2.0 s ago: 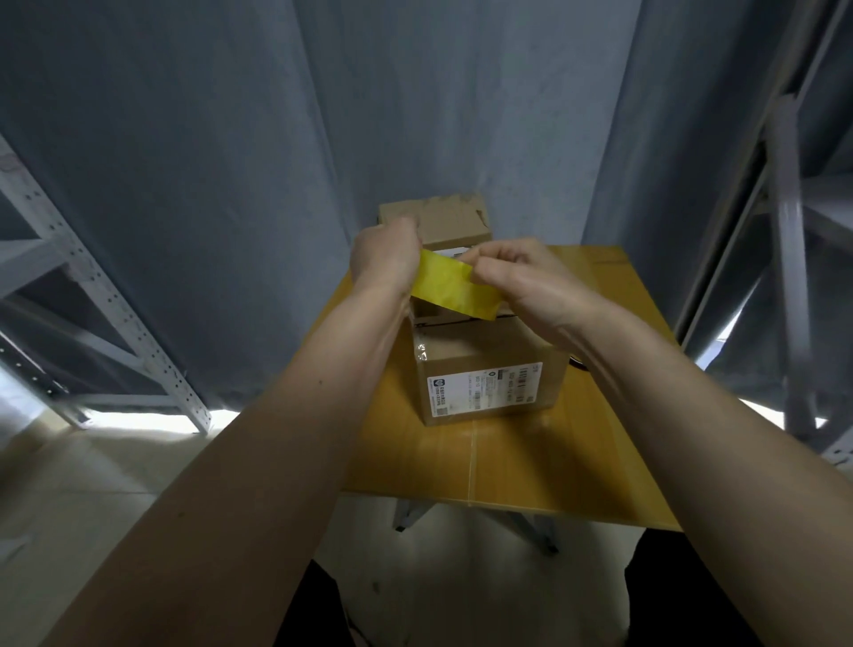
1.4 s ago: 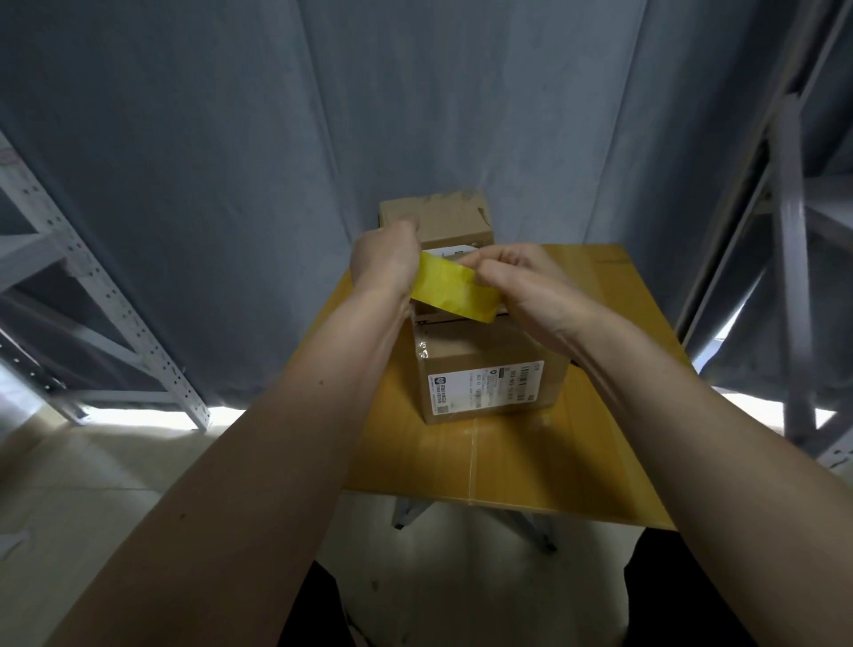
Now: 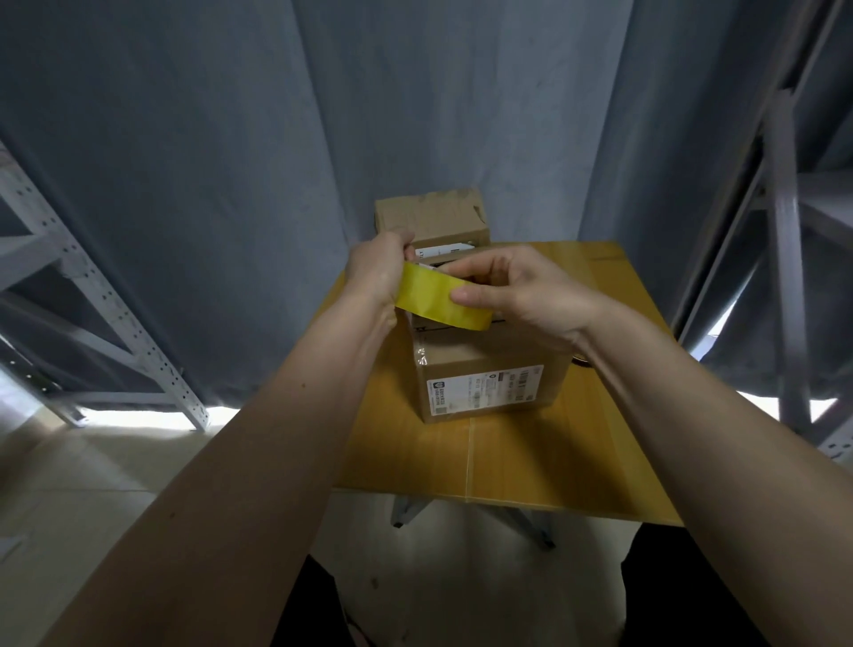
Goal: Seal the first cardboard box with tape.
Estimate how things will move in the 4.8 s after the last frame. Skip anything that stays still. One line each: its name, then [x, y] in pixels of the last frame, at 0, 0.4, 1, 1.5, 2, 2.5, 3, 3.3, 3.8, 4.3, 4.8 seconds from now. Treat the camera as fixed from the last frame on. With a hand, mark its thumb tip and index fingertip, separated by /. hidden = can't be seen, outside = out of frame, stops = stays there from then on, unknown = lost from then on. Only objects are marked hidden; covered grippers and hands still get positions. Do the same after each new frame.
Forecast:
yellow packing tape roll: [446, 295] [450, 267] [491, 243] [490, 252] [493, 251] [510, 217] [476, 227] [501, 230] [473, 267] [465, 274] [460, 277]
left hand: [410, 241]/[409, 259] [410, 224]/[426, 232] [439, 237]/[434, 226] [425, 238]/[433, 242] [432, 246]/[446, 255] [422, 243]/[436, 250] [426, 286]/[430, 279] [407, 290]/[410, 290] [396, 327]/[404, 324] [398, 344]/[403, 341] [404, 337]/[408, 342]
right hand: [450, 302]/[430, 279] [451, 306]/[467, 239] [539, 267]/[525, 224] [532, 269]/[519, 227] [533, 264]/[523, 222] [527, 211]/[577, 182] [473, 248]/[477, 230] [494, 242]/[514, 229] [482, 259]/[497, 257] [479, 267]/[489, 263] [473, 270]/[484, 266]

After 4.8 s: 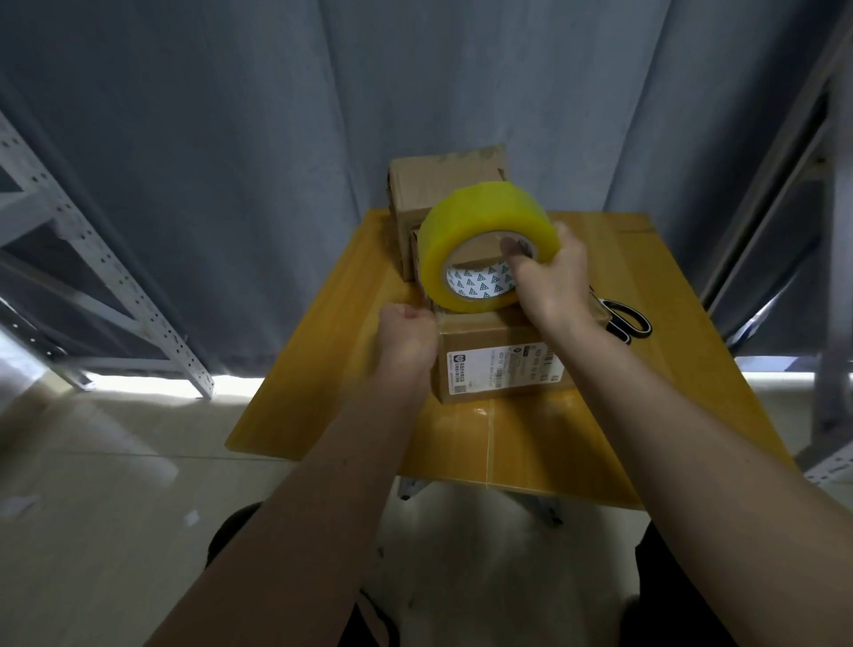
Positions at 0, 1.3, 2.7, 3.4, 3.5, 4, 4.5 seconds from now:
yellow packing tape roll: [488, 247] [551, 237] [605, 236] [630, 234] [627, 236] [602, 237] [649, 245]
left hand: [422, 312]/[426, 317] [493, 351]/[459, 282] [529, 349]/[498, 238] [526, 349]/[507, 253] [529, 353]/[509, 257] [584, 344]/[527, 302] [584, 345]/[535, 250]
right hand: [504, 239]/[516, 235] [558, 242]/[579, 235] [598, 241]/[616, 245] [631, 236]/[644, 228] [631, 234]/[644, 224] [592, 255]/[601, 255] [637, 256]/[643, 265]

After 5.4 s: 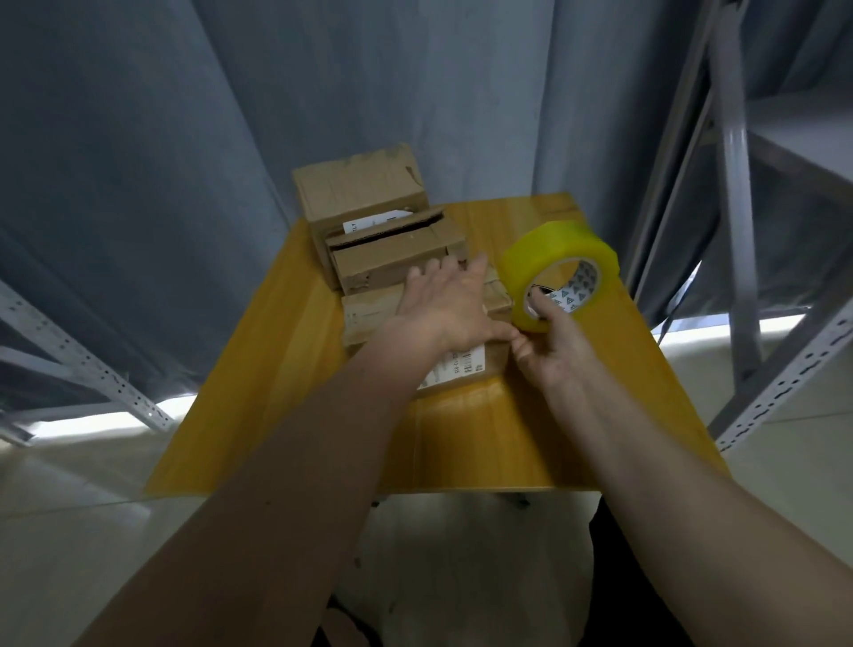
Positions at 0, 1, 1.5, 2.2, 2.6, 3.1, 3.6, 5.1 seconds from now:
yellow packing tape roll: [558, 275] [511, 302] [464, 318] [462, 307] [470, 305] stops
small cardboard box with white shipping label: [426, 334] [382, 352] [346, 360] [343, 361] [345, 353] [346, 354] [345, 357] [346, 364]
black-and-white handled scissors: [527, 309] [527, 309] [527, 309] [527, 309] [521, 297] [531, 306] [520, 267] [491, 391]
left hand: [524, 332]/[483, 251] [483, 340]/[458, 260] [435, 343]/[438, 273] [427, 326]/[437, 285] [428, 320]/[448, 284] [429, 331]/[449, 281] [429, 325]/[445, 283] [407, 337]/[444, 266]
right hand: [517, 290]/[511, 291] [481, 319]/[480, 327] [503, 303]/[475, 263] [486, 291]/[461, 257] [527, 319]/[528, 277] [542, 324]/[560, 312] [515, 300]/[506, 282] [476, 336]/[453, 406]

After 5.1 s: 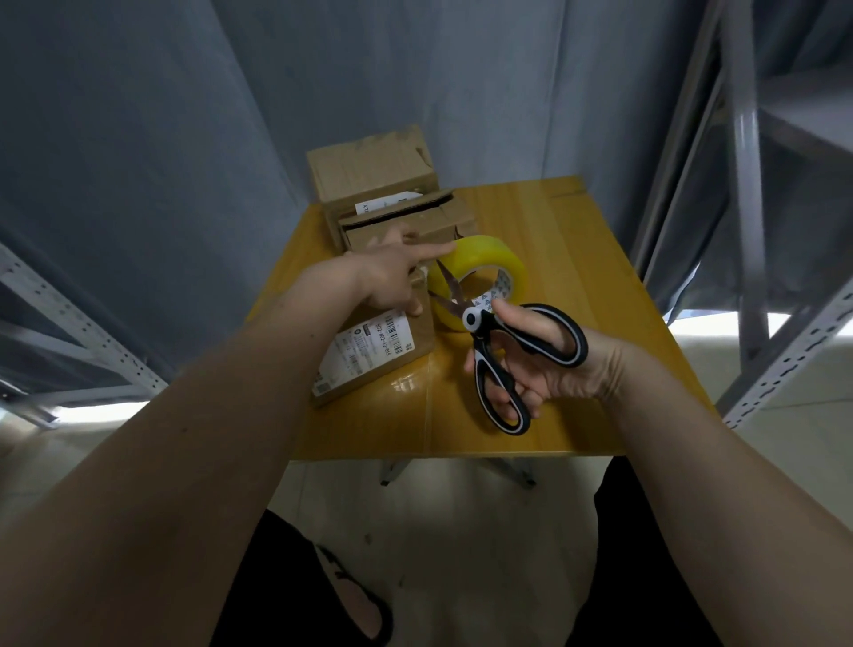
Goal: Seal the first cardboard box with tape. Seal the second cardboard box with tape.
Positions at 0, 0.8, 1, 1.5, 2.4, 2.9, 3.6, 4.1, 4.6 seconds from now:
small cardboard box with white shipping label: [360, 336] [357, 336] [356, 337] [357, 337] [344, 337] [322, 345] [522, 149] [568, 219] [529, 215]
black-and-white handled scissors: [500, 343] [470, 319] [463, 328] [485, 381] [489, 374] stops
left hand: [418, 311]/[454, 242] [410, 314]/[451, 240] [409, 315]/[454, 241] [408, 319]/[457, 241] [415, 337]/[369, 243] [383, 330]/[364, 263] [451, 126]/[483, 157] [427, 217]/[432, 221] [439, 232]/[450, 241]
right hand: [485, 302]/[462, 372] [449, 281]/[438, 342] [437, 296]/[433, 351] [427, 369]/[473, 400] [367, 238]/[387, 231] [376, 271]/[352, 297] [540, 166]/[544, 164] [579, 200]/[589, 207] [543, 216]/[590, 194]

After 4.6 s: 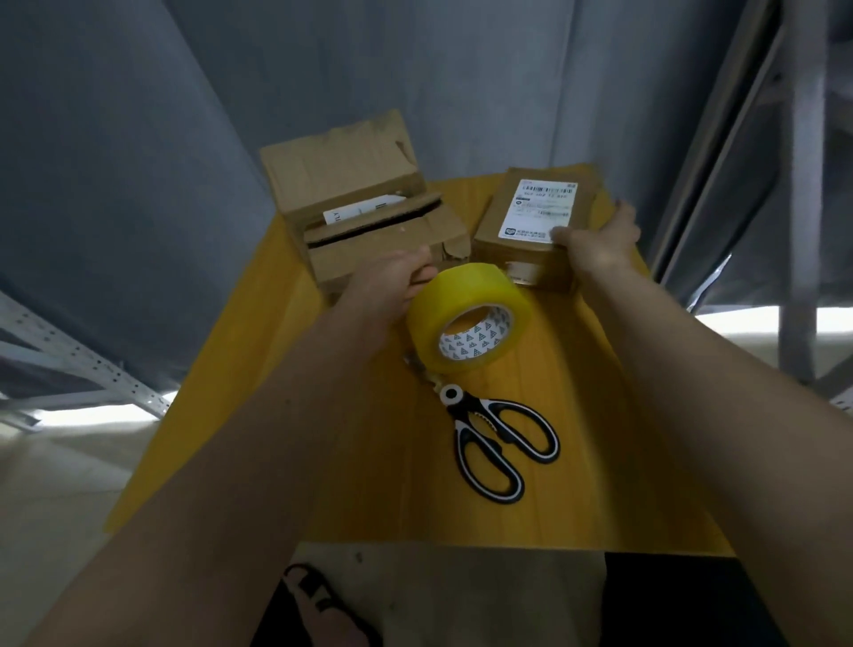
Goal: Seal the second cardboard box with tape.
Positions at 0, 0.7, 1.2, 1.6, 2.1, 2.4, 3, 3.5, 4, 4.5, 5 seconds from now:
yellow packing tape roll: [467, 317] [468, 332] [400, 358] [377, 385] [368, 403] [373, 369] [365, 348] [350, 346] [352, 352] [354, 361] [376, 384]
left hand: [424, 255]/[437, 266] [445, 378]/[439, 340] [425, 342]/[389, 312] [401, 388]/[372, 339] [379, 410]/[368, 351] [367, 351]/[326, 295] [363, 304]/[387, 301] [338, 295]/[372, 295] [344, 304]/[378, 303] [334, 307]/[373, 309] [363, 368]/[363, 340]
right hand: [553, 229]/[611, 200] [489, 318]/[493, 282] [412, 280]/[429, 237] [393, 352]/[393, 327] [376, 356]/[378, 352] [381, 324]/[383, 328] [393, 324]/[389, 325] [368, 323]/[358, 316] [378, 333]/[360, 332] [373, 369]/[366, 314] [365, 379]/[377, 338]

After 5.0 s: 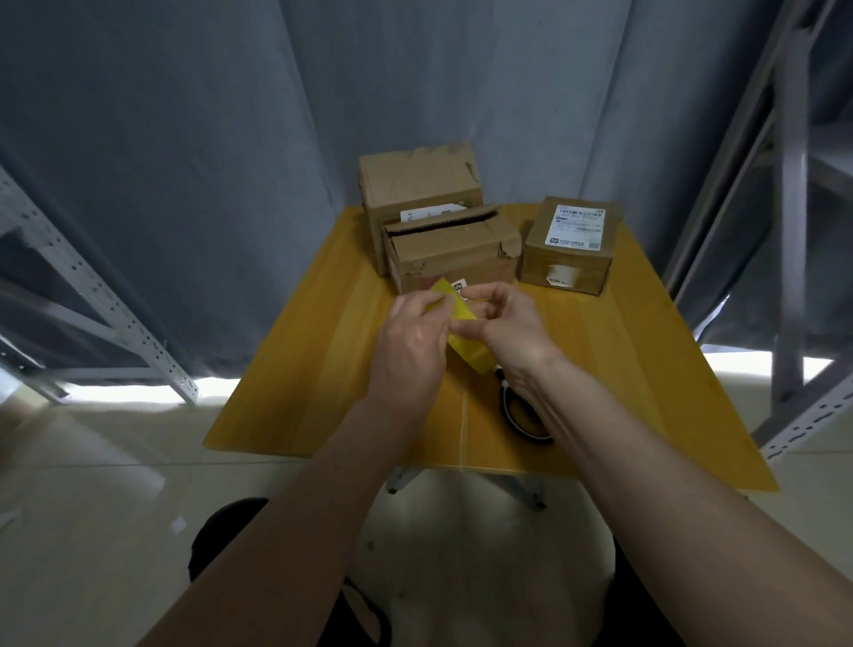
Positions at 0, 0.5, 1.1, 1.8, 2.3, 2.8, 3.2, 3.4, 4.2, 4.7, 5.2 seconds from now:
yellow packing tape roll: [461, 326] [456, 329] [463, 328] [449, 334] [437, 317] [442, 325] [447, 321] [445, 329] [443, 335] [436, 331] [445, 344]
left hand: [446, 318]/[446, 298] [435, 314]/[432, 316] [464, 369]/[454, 277] [458, 354]/[434, 314] [425, 306]/[413, 303] [437, 316]/[419, 315] [457, 335]/[434, 312] [458, 349]/[432, 320] [461, 355]/[428, 324] [440, 338]/[416, 321] [444, 345]/[423, 331]
right hand: [446, 328]/[459, 295] [443, 340]/[450, 307] [462, 331]/[453, 305] [451, 323]/[443, 313] [438, 303]/[443, 306] [445, 316]/[447, 330] [429, 332]/[435, 308] [443, 333]/[440, 317] [431, 321]/[433, 320] [442, 319]/[441, 317] [456, 336]/[458, 346]

